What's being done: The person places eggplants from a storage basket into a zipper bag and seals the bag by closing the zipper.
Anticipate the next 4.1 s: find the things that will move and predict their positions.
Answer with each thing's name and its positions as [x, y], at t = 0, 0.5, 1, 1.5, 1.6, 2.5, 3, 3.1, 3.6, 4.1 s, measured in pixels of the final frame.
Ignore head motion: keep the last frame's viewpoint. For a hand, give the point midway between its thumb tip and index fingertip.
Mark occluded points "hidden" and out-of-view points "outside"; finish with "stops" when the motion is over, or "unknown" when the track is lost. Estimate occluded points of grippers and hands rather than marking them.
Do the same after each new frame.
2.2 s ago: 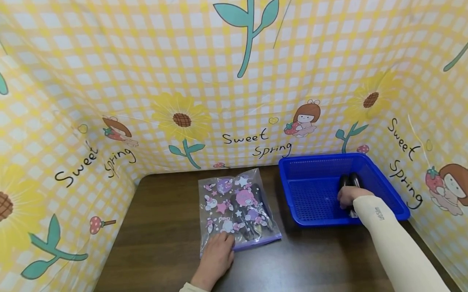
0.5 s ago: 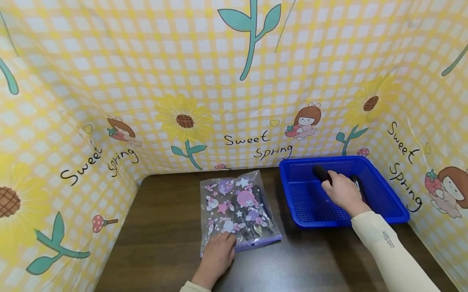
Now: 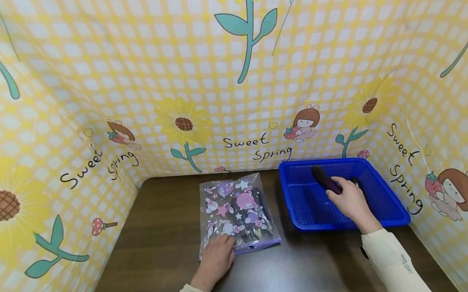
dark purple eggplant: [328, 182] [321, 196] [309, 207] [302, 217] [299, 220] [254, 267] [250, 263] [248, 260] [242, 247] [244, 247]
right hand: [320, 183] [314, 197] [302, 209] [294, 219] [292, 222] [251, 266] [246, 263] [244, 262] [240, 254] [245, 257]

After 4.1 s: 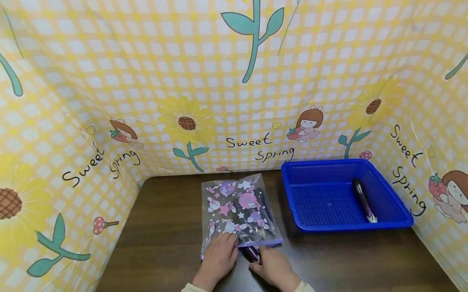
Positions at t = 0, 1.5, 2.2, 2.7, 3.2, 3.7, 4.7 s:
dark purple eggplant: [246, 247] [240, 237] [238, 233] stops
left hand: [228, 245] [229, 244] [229, 244] [229, 243] [229, 244] [228, 244] [240, 249]
right hand: [247, 258] [242, 254] [253, 253] [300, 209] [345, 199] [347, 213] [346, 203]

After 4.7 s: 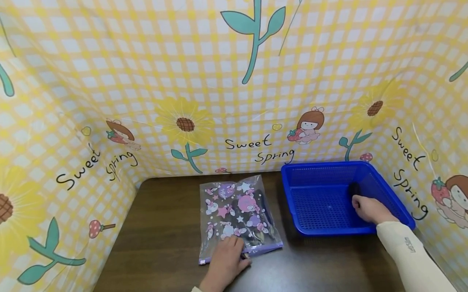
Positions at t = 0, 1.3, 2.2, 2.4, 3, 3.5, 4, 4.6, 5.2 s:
dark purple eggplant: [361, 201] [342, 177] [321, 190] [316, 194] [297, 214] [272, 239] [252, 267] [243, 276] [237, 267]
left hand: [238, 253] [221, 250] [222, 250] [222, 250] [222, 250] stops
right hand: [347, 206] [340, 184] [321, 200] [316, 205] [299, 223] [279, 251] [260, 275] [245, 284] [239, 274]

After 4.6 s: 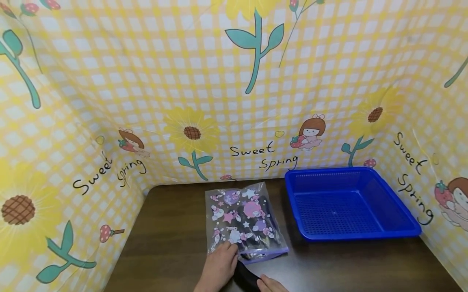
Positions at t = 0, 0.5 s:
right hand: [251, 288] [244, 279]

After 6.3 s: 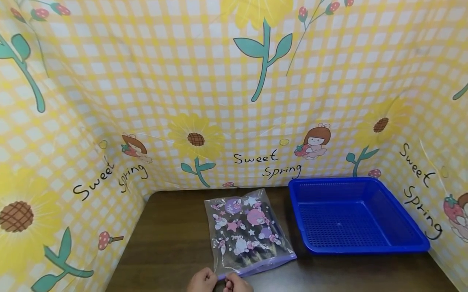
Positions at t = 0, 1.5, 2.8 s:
left hand: [208, 276] [210, 274] [201, 267]

